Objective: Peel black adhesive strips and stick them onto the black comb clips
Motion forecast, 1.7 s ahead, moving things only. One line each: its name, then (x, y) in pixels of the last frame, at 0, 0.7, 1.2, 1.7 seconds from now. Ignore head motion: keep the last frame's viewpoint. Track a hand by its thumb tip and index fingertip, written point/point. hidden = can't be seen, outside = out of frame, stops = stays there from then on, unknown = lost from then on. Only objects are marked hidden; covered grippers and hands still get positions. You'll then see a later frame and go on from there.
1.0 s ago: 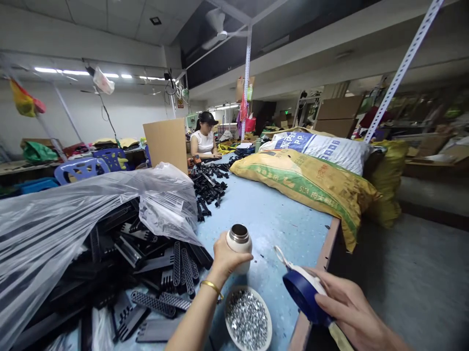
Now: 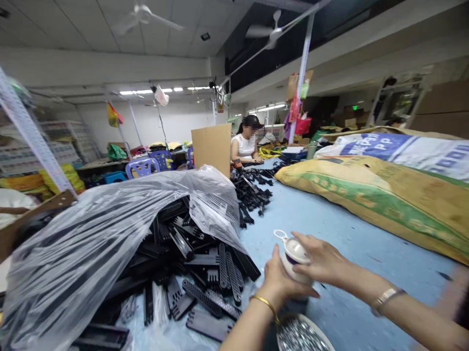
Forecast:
white thermos bottle: (295, 278) (294, 275) (268, 297) (268, 297)
blue and white thermos lid with loop: (296, 253) (298, 250) (280, 266) (280, 266)
left hand: (315, 297)/(275, 246) outside/(250, 321) unknown
right hand: (296, 264)/(285, 237) (288, 255)/(285, 238) (258, 306)/(264, 285) outside

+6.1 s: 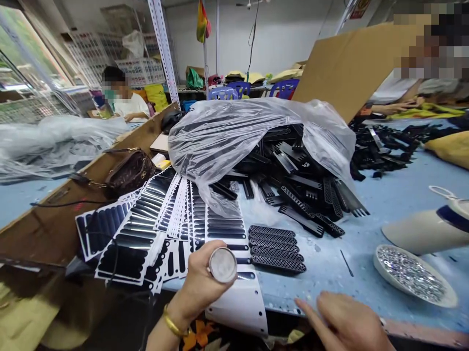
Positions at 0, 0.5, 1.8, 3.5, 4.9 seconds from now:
small round jar: (223, 265) (222, 272) (241, 278) (233, 288) (233, 284)
left hand: (232, 270)/(229, 254) (230, 273)/(229, 255) (239, 278)/(248, 273) (237, 286)/(239, 269) (233, 277)/(239, 273)
right hand: (299, 307)/(322, 336) (300, 290)/(314, 303) (256, 282)/(248, 282) unknown

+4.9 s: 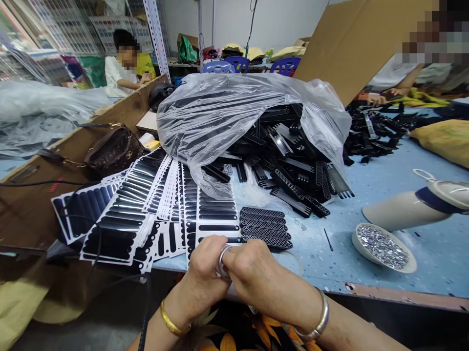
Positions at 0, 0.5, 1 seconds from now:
left hand: (226, 254)/(232, 251) (229, 254)/(229, 236) (232, 256)/(229, 236)

